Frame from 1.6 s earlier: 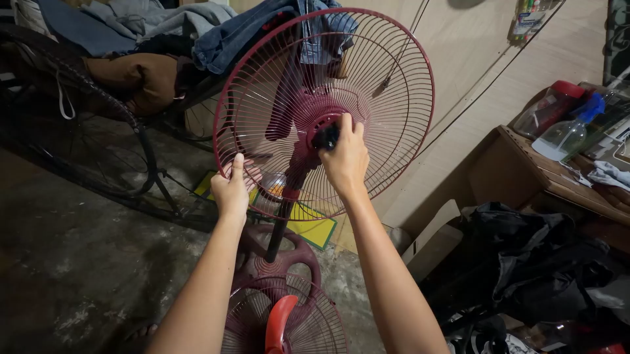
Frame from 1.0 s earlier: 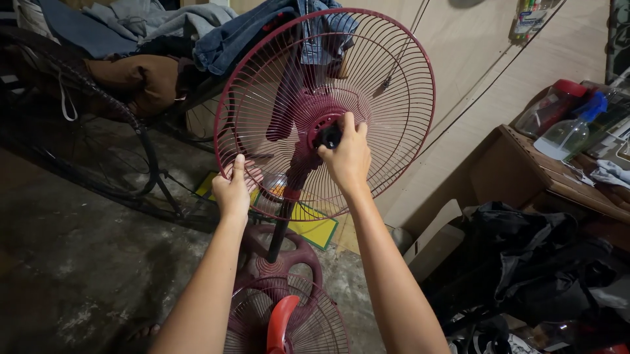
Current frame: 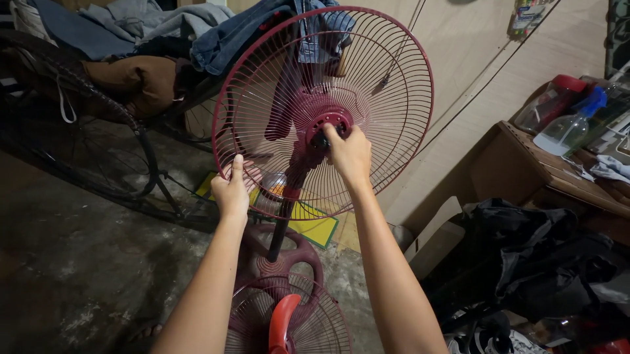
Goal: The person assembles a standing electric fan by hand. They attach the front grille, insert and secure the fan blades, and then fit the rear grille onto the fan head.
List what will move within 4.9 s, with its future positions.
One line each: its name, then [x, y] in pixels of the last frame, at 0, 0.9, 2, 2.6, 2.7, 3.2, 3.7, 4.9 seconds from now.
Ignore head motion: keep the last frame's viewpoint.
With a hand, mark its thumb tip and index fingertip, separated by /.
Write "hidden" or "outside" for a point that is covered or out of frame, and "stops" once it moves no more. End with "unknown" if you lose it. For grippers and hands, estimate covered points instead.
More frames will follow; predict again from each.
maroon wire rear grille with open hub ring: [323, 115] [322, 116] [317, 112] [327, 125] [333, 124] [351, 173] [351, 255] [283, 348]
black plastic grille lock nut: [329, 136] [334, 139] [461, 167] [418, 166] [430, 165] hidden hidden hidden
left hand: [239, 156]/[248, 161] [238, 155]/[247, 160] [232, 152]/[246, 160] [227, 111]/[232, 110] [226, 111]/[229, 114] [244, 163]/[242, 159] [237, 224]/[231, 222] [213, 342]/[213, 335]
right hand: [328, 126]/[339, 134] [311, 147]/[334, 134] [446, 141]/[455, 143] [420, 149]/[417, 149] [429, 150]/[423, 150] [457, 183]/[454, 182] [482, 236]/[483, 233] [351, 345]/[362, 337]

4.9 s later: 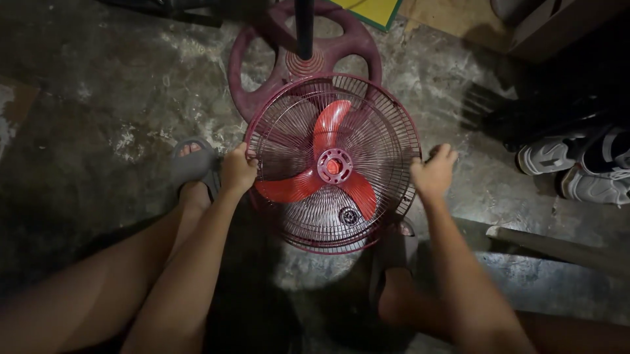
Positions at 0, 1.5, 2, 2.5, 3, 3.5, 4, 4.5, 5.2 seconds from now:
maroon wire rear grille with open hub ring: [333, 164] [331, 159] [332, 160] [349, 137] outside hidden hidden hidden outside
black plastic grille lock nut: hidden [437, 162] [426, 162] [478, 147] outside outside outside outside outside
left hand: [253, 160]/[251, 153] [260, 159]/[259, 153] [264, 156]/[263, 151] [251, 131]/[255, 132] outside unknown
right hand: [418, 161]/[435, 153] [436, 146]/[439, 149] [416, 163]/[419, 165] [464, 141]/[473, 147] outside unknown

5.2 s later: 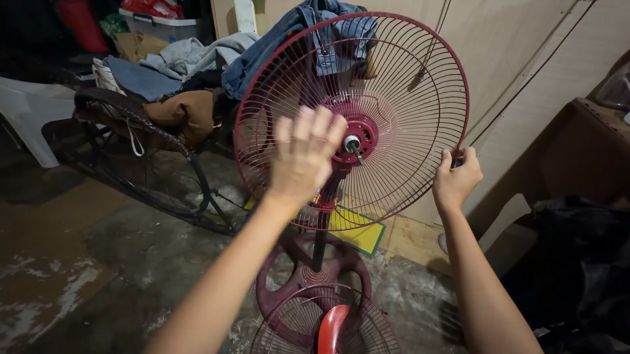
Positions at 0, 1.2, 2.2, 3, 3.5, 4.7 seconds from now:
black plastic grille lock nut: [457, 162] [389, 163] [356, 145] stops
left hand: [326, 151]/[338, 115] [352, 166]/[358, 125] [349, 169]/[352, 123] [345, 165]/[353, 123] [348, 167]/[351, 123] [343, 169]/[352, 124]
right hand: [446, 150]/[454, 156] [375, 177]/[396, 149] [349, 160]/[355, 130] [339, 145]/[365, 142] [351, 161]/[361, 129] [344, 148]/[366, 144]

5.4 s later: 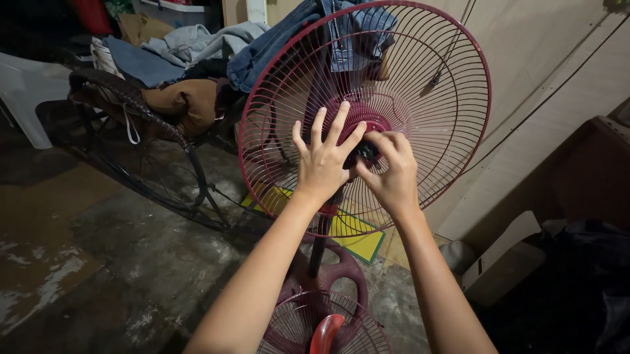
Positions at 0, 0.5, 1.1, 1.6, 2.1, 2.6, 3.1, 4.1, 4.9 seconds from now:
right hand: [361, 160]/[369, 134] [359, 158]/[383, 150] [354, 161]/[384, 149] [354, 166]/[380, 160] [354, 160]/[383, 127] [356, 166]/[387, 150] [358, 161]/[386, 161] [357, 158]/[382, 141] [360, 157]/[384, 152]

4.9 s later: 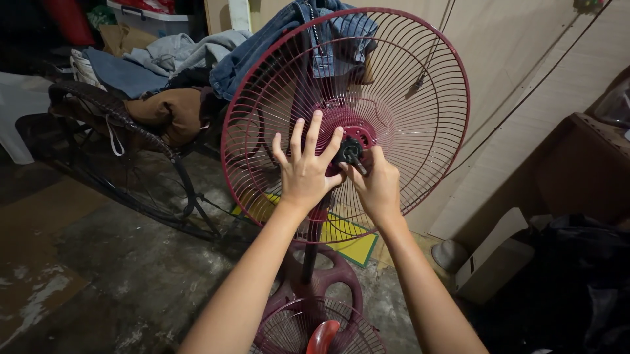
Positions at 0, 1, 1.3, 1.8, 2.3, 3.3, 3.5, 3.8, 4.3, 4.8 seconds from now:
maroon wire rear grille with open hub ring: [345, 128] [350, 130] [353, 130] [351, 131] [339, 137] [337, 143] [359, 174] stops
black plastic grille lock nut: [349, 151] [355, 155] [356, 154] [354, 155] [344, 160] [348, 165] [354, 188] stops
red three-blade fan propeller: [323, 338] [323, 338] [323, 338] [323, 338] [323, 338] [323, 338] [323, 338] [323, 338] [323, 338] outside
left hand: [343, 177]/[342, 131] [345, 177]/[344, 132] [332, 171]/[343, 133] [330, 172]/[344, 134] [330, 177]/[342, 135] [336, 179]/[346, 133] [338, 179]/[347, 131] [322, 259]/[330, 235] outside outside
right hand: [342, 162]/[365, 156] [339, 166]/[353, 136] [338, 155]/[357, 147] [340, 152]/[359, 151] [334, 157]/[356, 150] [335, 161]/[360, 146] [352, 185]/[376, 147] [403, 268]/[413, 269] outside outside

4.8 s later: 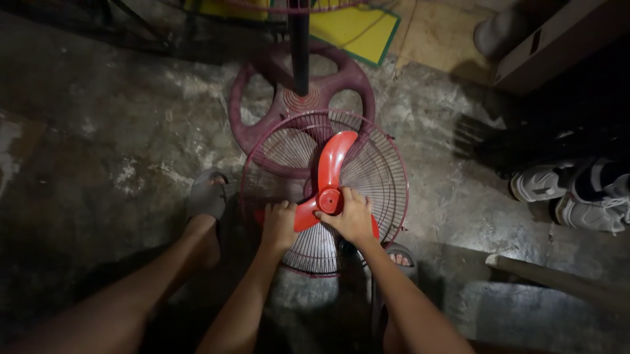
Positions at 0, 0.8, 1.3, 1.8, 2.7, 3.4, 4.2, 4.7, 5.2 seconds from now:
maroon wire rear grille with open hub ring: [305, 4] [305, 4] [305, 4] [305, 4] [305, 4] [305, 4] outside outside hidden
red three-blade fan propeller: [330, 202] [569, 146] outside hidden hidden hidden hidden outside hidden
left hand: [293, 228]/[294, 212] [323, 185]/[334, 101] outside outside [425, 43]/outside outside outside outside outside
right hand: [317, 216]/[338, 188] [461, 138]/[542, 61] outside unknown

